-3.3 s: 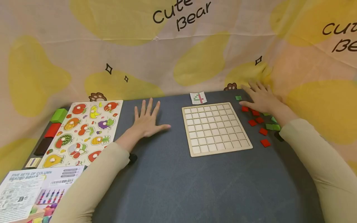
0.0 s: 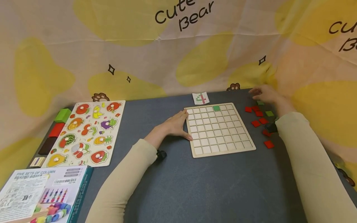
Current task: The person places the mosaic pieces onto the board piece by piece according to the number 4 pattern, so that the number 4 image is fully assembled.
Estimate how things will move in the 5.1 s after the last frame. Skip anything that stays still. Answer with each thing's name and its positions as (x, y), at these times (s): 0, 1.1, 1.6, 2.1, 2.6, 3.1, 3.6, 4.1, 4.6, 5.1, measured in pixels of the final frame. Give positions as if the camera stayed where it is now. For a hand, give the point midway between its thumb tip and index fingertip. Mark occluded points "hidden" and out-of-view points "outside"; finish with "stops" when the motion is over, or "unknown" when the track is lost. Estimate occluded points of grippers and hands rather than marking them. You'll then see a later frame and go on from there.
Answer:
green square tile: (261, 103) (249, 100) (214, 112) (212, 114) stops
light green square tile: (267, 93) (267, 93) (267, 93) (267, 93) (267, 93) (266, 94) (264, 96) (265, 102) (234, 101) (207, 120)
right hand: (249, 95) (247, 99) (212, 108) (210, 112) (213, 108) (258, 90) (262, 96) (262, 102) (232, 101) (204, 118)

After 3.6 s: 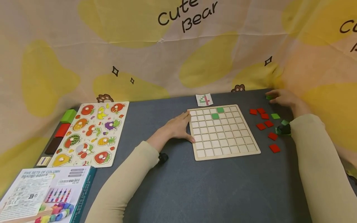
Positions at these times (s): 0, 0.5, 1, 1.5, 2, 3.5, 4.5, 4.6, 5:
light green square tile: (270, 97) (271, 104) (238, 102) (211, 122) stops
light green square tile: (275, 116) (275, 116) (275, 116) (275, 116) (275, 116) (276, 116) (213, 121) (209, 123) (204, 130)
right hand: (267, 98) (268, 104) (236, 103) (207, 120) (206, 123) (272, 115) (212, 120) (208, 123) (201, 129)

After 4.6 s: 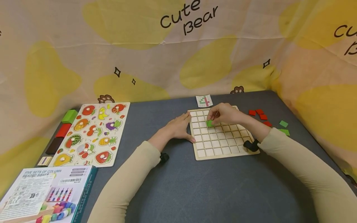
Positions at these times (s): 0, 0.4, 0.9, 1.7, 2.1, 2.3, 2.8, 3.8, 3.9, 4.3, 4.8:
light green square tile: (210, 123) (204, 130) stops
green square tile: (284, 124) (284, 124) (284, 124) (284, 124) (284, 124) (284, 124) (278, 121) (207, 133) (206, 135) stops
right hand: (209, 123) (202, 129) (201, 130) (252, 111) (276, 121) (280, 124) (274, 120) (205, 131) (204, 134) (204, 136) (234, 121)

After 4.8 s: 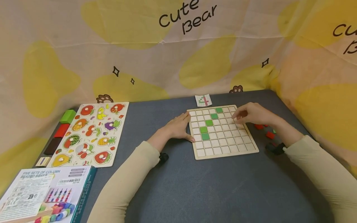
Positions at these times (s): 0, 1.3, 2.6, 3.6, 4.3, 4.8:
light green square tile: hidden (270, 117) (213, 135) stops
green square tile: (276, 130) (276, 130) (276, 130) (276, 130) (275, 127) (246, 121)
right hand: (233, 121) (267, 119) (211, 135) (265, 123) (272, 128) (244, 121)

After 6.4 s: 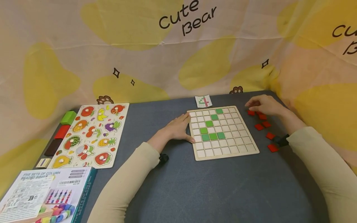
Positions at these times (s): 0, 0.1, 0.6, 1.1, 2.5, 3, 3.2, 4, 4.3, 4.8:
red square tile: (252, 113) (252, 113) (251, 112) (243, 107) (222, 116) stops
red square tile: hidden hidden hidden hidden hidden hidden (258, 112) (257, 109) (239, 112) (224, 121)
right hand: (245, 108) (249, 108) (249, 112) (240, 107) (221, 114) (248, 109) (254, 111) (253, 109) (238, 110) (223, 119)

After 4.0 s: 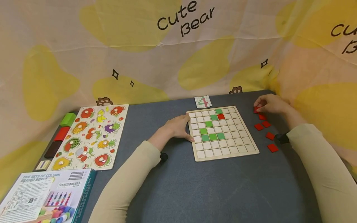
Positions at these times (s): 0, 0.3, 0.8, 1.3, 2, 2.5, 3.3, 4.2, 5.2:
red square tile: (257, 109) (238, 112) (223, 121) stops
red square tile: (262, 117) (262, 117) hidden hidden hidden hidden (262, 117) (232, 122) (226, 128)
right hand: (253, 109) (237, 110) (222, 120) (221, 121) (228, 118) (222, 122) (260, 117) (230, 121) (228, 123)

